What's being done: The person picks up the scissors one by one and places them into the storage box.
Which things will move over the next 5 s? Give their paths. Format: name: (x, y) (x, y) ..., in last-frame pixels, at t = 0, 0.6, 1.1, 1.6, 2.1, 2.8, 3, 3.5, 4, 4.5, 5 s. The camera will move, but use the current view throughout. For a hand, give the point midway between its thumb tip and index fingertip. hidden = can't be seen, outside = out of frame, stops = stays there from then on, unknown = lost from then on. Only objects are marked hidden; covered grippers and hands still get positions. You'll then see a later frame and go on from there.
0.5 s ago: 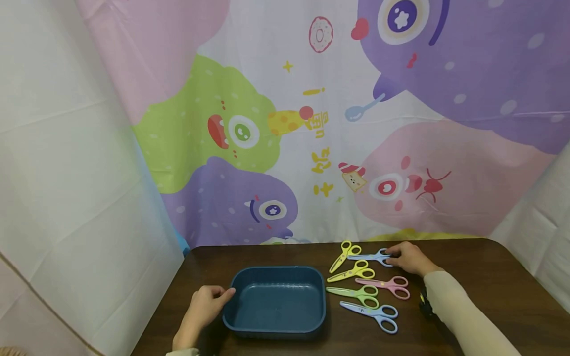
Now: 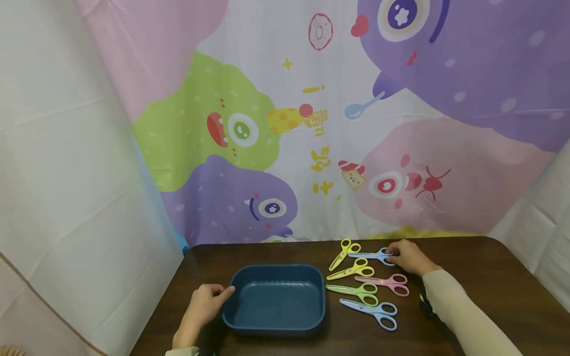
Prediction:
light blue scissors: (374, 255) (378, 255) (382, 253) (382, 248) (380, 246) (363, 248) (358, 249) (350, 251) (346, 254) (341, 253) (334, 253)
right hand: (379, 255) (383, 254) (386, 252) (386, 249) (382, 247) (369, 249) (365, 249) (358, 252) (355, 252) (349, 253) (342, 252)

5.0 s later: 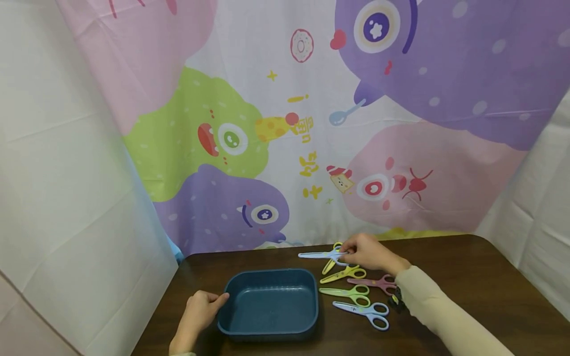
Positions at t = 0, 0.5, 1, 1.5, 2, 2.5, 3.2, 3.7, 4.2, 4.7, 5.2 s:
light blue scissors: (326, 255) (321, 254) (313, 257) (303, 261) (296, 263) (288, 266) (279, 272) (269, 272) (265, 279) (259, 288) (254, 294)
right hand: (334, 254) (330, 252) (321, 255) (312, 259) (305, 260) (298, 263) (290, 268) (280, 266) (275, 270) (270, 275) (265, 280)

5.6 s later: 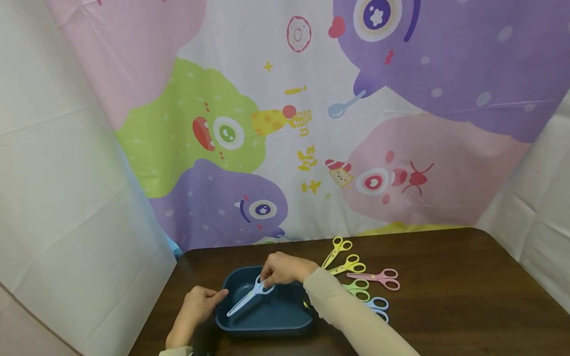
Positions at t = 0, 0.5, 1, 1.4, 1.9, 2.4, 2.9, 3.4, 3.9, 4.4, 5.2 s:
light blue scissors: (250, 295) (250, 295) (251, 296) (251, 295) (252, 299) (253, 300) (253, 303) (252, 305) stops
right hand: (261, 280) (262, 283) (262, 285) (262, 284) (262, 286) (262, 287) (263, 289) (263, 292) (263, 294) (263, 294) (258, 288)

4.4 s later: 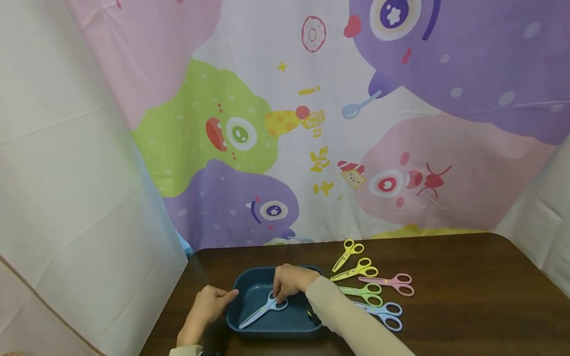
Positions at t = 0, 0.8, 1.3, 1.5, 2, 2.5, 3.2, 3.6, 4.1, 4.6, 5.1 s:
right hand: (273, 295) (268, 290) (268, 280) (269, 276) (272, 262) (283, 257) (310, 259) (328, 258) (345, 257) (355, 256) (361, 259)

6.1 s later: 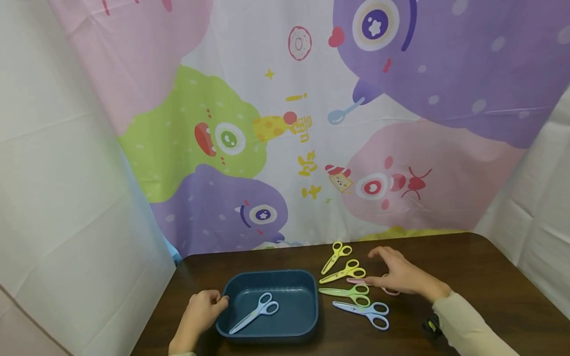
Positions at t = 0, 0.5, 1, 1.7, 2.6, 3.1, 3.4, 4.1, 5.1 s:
right hand: (360, 264) (363, 261) (366, 263) (370, 270) (380, 277) stops

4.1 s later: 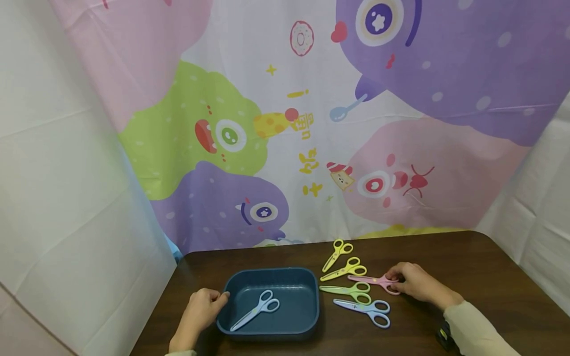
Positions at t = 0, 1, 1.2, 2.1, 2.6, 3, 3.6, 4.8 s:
pink scissors: (377, 281) (380, 280) (380, 280) (378, 277) (373, 272) (363, 266) (349, 265) (322, 262)
right hand: (380, 279) (382, 277) (382, 276) (380, 274) (375, 267) (367, 261) (353, 259) (328, 258)

